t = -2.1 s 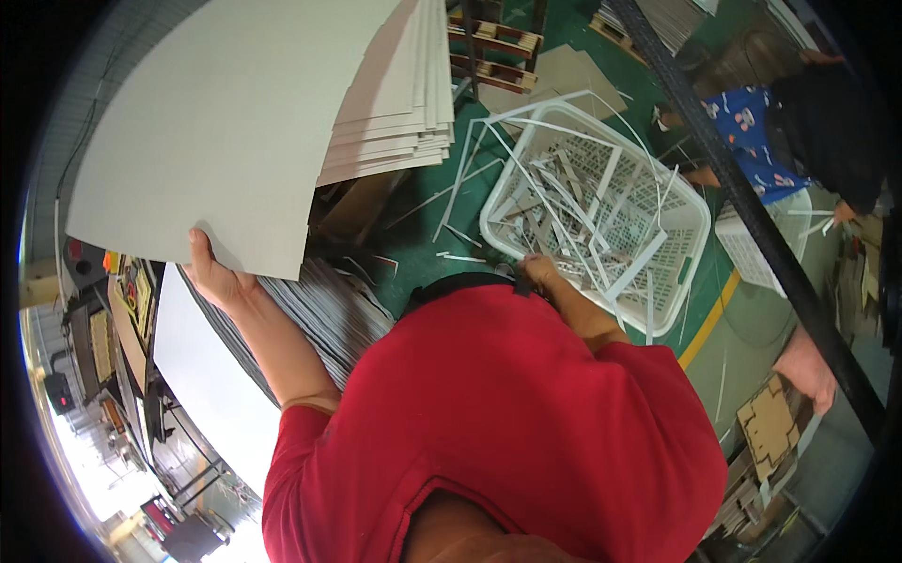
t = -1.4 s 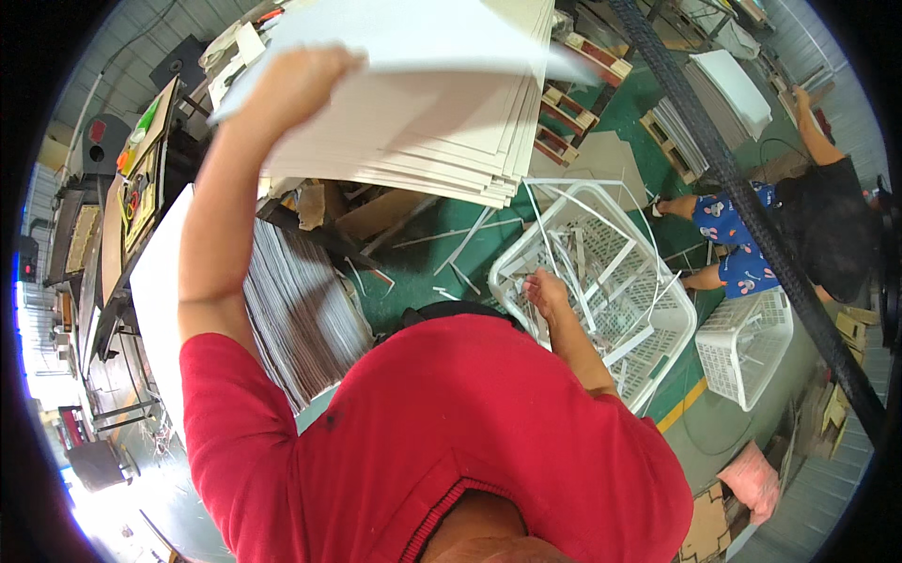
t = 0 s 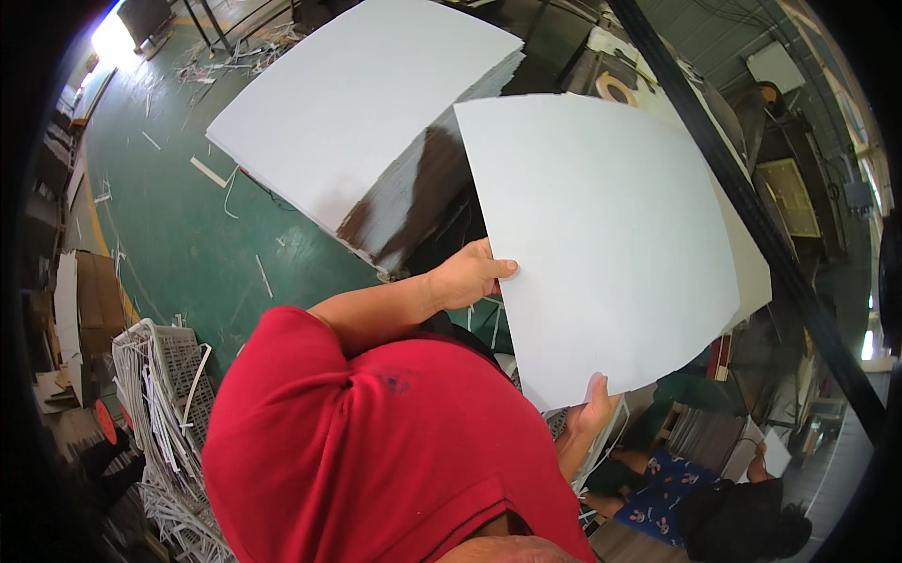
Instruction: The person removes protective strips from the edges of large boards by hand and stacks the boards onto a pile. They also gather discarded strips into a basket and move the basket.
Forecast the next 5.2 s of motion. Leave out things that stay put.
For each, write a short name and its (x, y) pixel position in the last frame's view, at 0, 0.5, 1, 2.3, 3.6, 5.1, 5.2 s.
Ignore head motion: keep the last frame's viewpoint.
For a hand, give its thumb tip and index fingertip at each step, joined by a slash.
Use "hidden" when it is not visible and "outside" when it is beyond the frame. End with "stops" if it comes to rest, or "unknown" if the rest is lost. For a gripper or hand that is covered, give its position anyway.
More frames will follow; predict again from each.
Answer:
large white and grey board: (599, 232) (384, 114) (330, 112) (328, 119) (326, 141) (323, 129) (324, 129)
left hand: (518, 263)/(533, 249) (312, 174)/(325, 166) (277, 181)/(274, 201) (221, 125)/(216, 122) (221, 126)/(216, 124) (271, 184)/(283, 163) (268, 184)/(278, 161)
right hand: (601, 377)/(618, 352) (458, 212)/(471, 188) (384, 214)/(389, 226) (367, 203)/(371, 213) (368, 206)/(371, 219) (366, 207)/(365, 223) (364, 208)/(363, 223)

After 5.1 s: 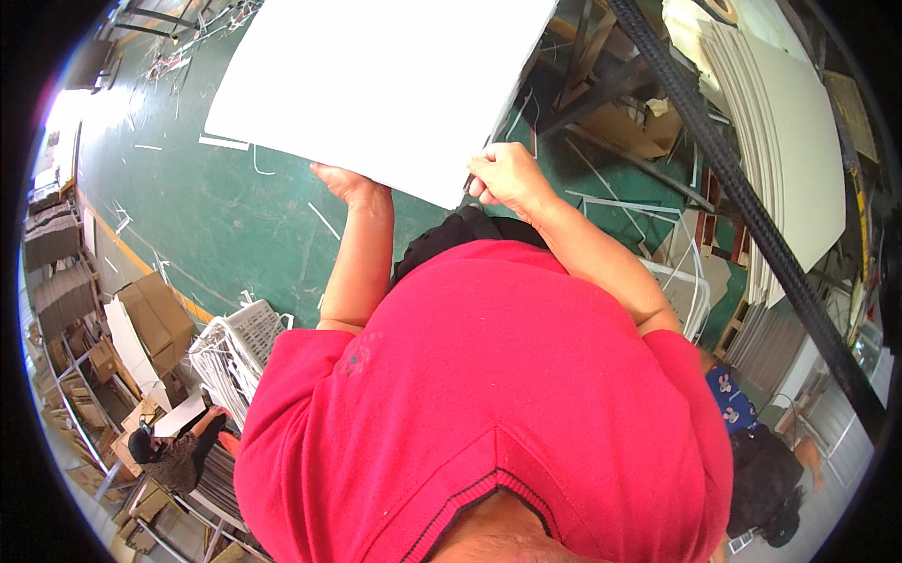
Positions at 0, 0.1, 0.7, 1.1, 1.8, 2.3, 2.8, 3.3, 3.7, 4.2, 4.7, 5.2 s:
large white and grey board: (374, 70) (377, 71) outside stops
large white and grey board: (796, 148) (796, 148) (796, 148) (796, 148) (805, 186) (796, 164) (787, 155) (791, 151) (795, 147) (762, 202) (760, 195) (766, 193)
white cardboard edge strip: hidden hidden hidden hidden hidden hidden hidden hidden hidden (724, 201) (730, 236) (728, 236)
left hand: (317, 152)/(325, 124) (315, 156)/(320, 126) (330, 167)/(346, 158) (442, 212)/(440, 216) (523, 203)/(524, 210) (581, 212)/(578, 215) (585, 217)/(579, 214) (573, 219)/(568, 218) (583, 225)/(578, 223) (653, 207)/(654, 203) (713, 210)/(723, 206) (721, 219)/(727, 212)
right hand: (470, 160)/(473, 180) (467, 162)/(470, 180) (530, 179)/(526, 194) (756, 277)/(752, 271) (792, 283)/(791, 282) (781, 263)/(778, 259) (775, 247)/(771, 245) (780, 238)/(774, 236) (778, 213)/(775, 221) (713, 318)/(708, 326) (719, 318)/(739, 319) (711, 291)/(720, 290)

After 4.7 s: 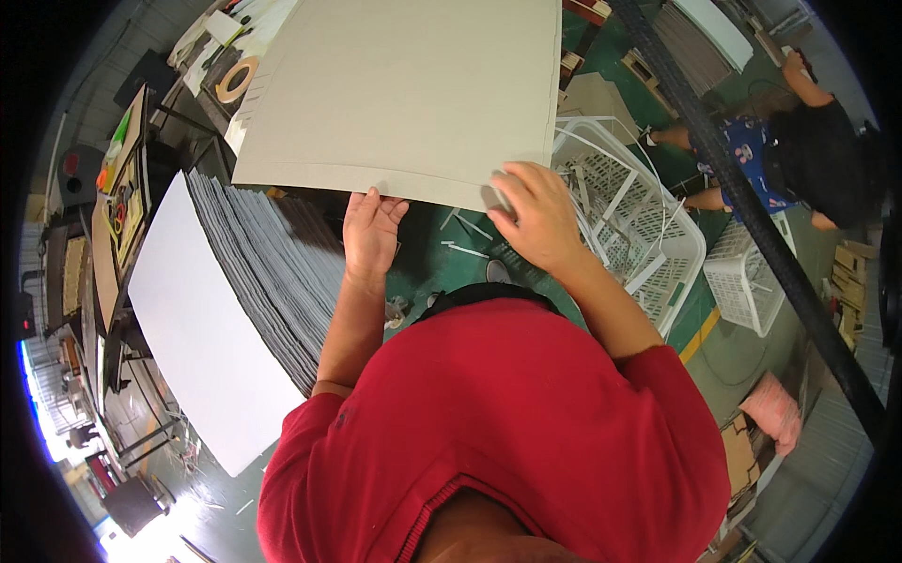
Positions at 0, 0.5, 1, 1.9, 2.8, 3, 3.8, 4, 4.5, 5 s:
large white and grey board: (409, 84) (425, 65) (440, 60) (411, 119) (367, 99) (398, 92) (393, 122) (409, 118) (419, 124) (451, 128)
white cardboard edge strip: (395, 183) (402, 178) (413, 177) (404, 222) (608, 30) (630, 15) (684, 120) (665, 288) (652, 272) hidden
left hand: (373, 193)/(378, 171) (384, 183)/(384, 168) (406, 151)/(411, 136) (367, 188)/(367, 169) (323, 188)/(311, 166) (343, 196)/(334, 168) (265, 218)/(274, 201) (266, 202)/(279, 190) (278, 209)/(294, 200) (289, 234)/(302, 221)
right hand: (500, 211)/(506, 184) (469, 209)/(471, 196) (484, 203)/(485, 193) (531, 249)/(514, 228) outside unknown

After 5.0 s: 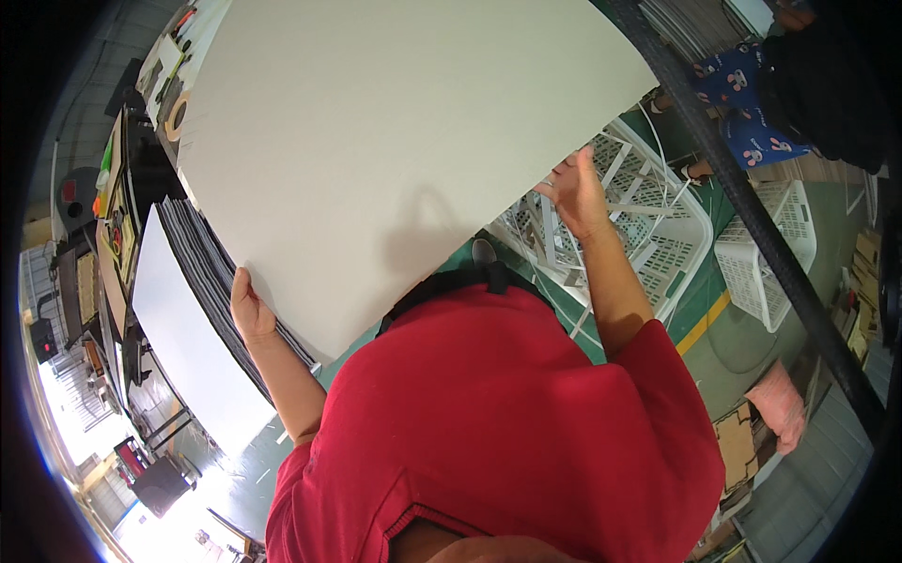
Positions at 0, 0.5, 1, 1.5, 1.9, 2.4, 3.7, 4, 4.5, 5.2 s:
large white and grey board: (388, 134) (385, 124) (103, 122) (261, 141) (279, 161) (185, 349) (197, 347) (196, 338) (203, 353) (207, 361)
left hand: (240, 271)/(251, 255) (239, 256)/(210, 240) (125, 212)/(123, 206) (156, 270)/(165, 254) (221, 284)/(209, 264) (221, 418)/(209, 411) (256, 431)/(251, 428) (252, 423)/(248, 424) (250, 421)/(249, 432) (252, 426)/(245, 433)
right hand: (577, 148)/(547, 142) (548, 115)/(527, 103) unknown

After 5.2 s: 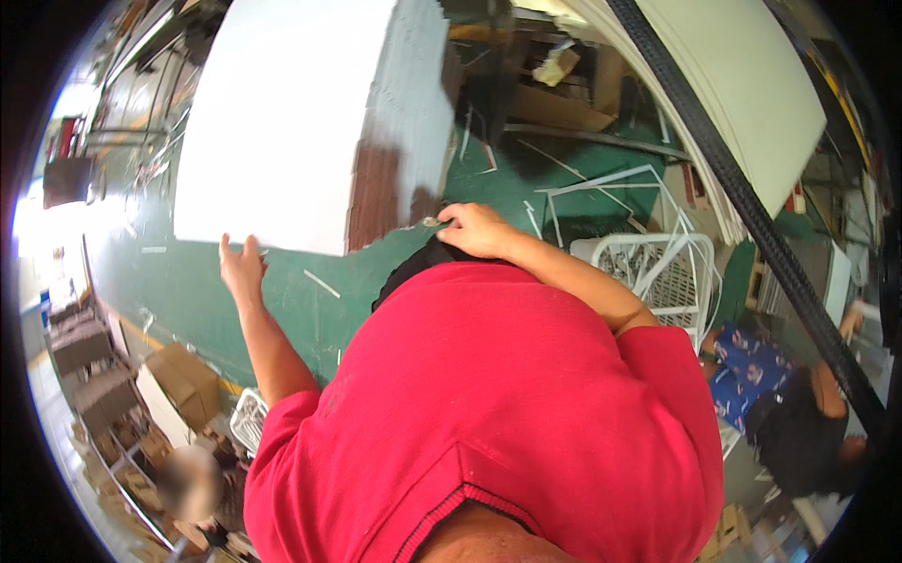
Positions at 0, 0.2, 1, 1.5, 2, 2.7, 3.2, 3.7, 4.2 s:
large white and grey board: (279, 120) (314, 66) stops
large white and grey board: (740, 91) (740, 91) (740, 91) (740, 91) (761, 88) (713, 142) (722, 142) (615, 52) (557, 4)
white cardboard edge strip: hidden hidden hidden hidden hidden (796, 265) (817, 272) (800, 360) (686, 334)
left hand: (248, 237)/(226, 235) (241, 224)/(220, 219) (483, 184)/(474, 162) (540, 213)/(529, 189) (580, 216)/(574, 192) (664, 168)/(664, 169) (681, 148)/(679, 141) (522, 52)/(520, 50) (388, 48)/(407, 53)
right hand: (441, 234)/(440, 221) (441, 236)/(443, 219) (768, 234)/(765, 222) (782, 230)/(771, 210) (772, 171)/(768, 180) (696, 286)/(727, 267) (725, 265)/(732, 258) (793, 338)/(788, 326) (647, 424)/(643, 419)

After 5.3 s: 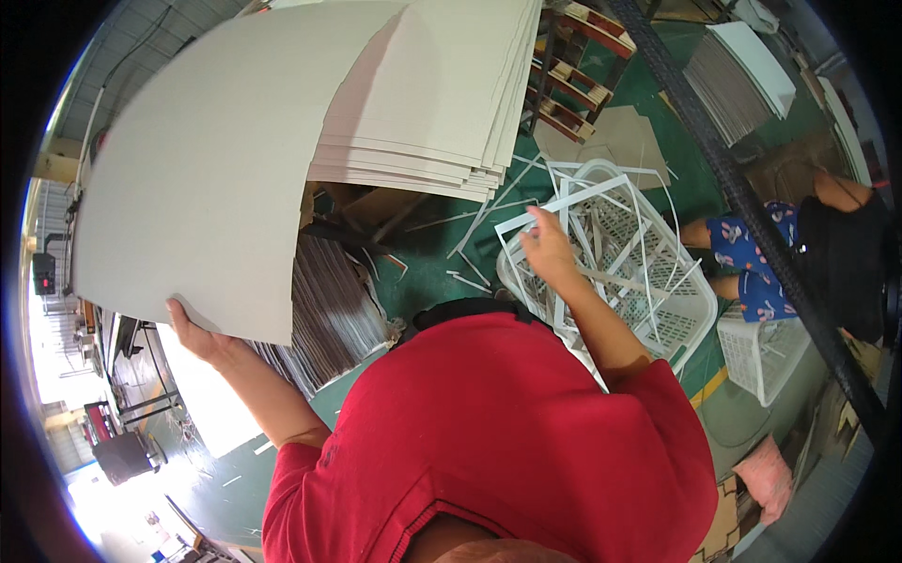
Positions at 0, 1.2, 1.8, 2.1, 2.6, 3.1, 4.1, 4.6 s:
large white and grey board: (211, 176) (352, 144) (310, 205) (237, 303) (213, 381) (207, 365) (211, 344) (214, 339)
white cardboard edge strip: (578, 197) (516, 225) stops
left hand: (174, 304)/(178, 281) (352, 274)/(360, 248) (279, 318)/(276, 294) (237, 414)/(226, 392) (247, 461)/(248, 454) (241, 451)/(243, 448) (230, 436)/(235, 436) (223, 432)/(218, 438)
right hand: (524, 236)/(531, 211) (535, 133)/(521, 144) (460, 200)/(456, 166) (323, 314)/(314, 287) (275, 418)/(280, 413) (289, 427)/(293, 426) (311, 400)/(313, 402) (308, 378)/(310, 380)

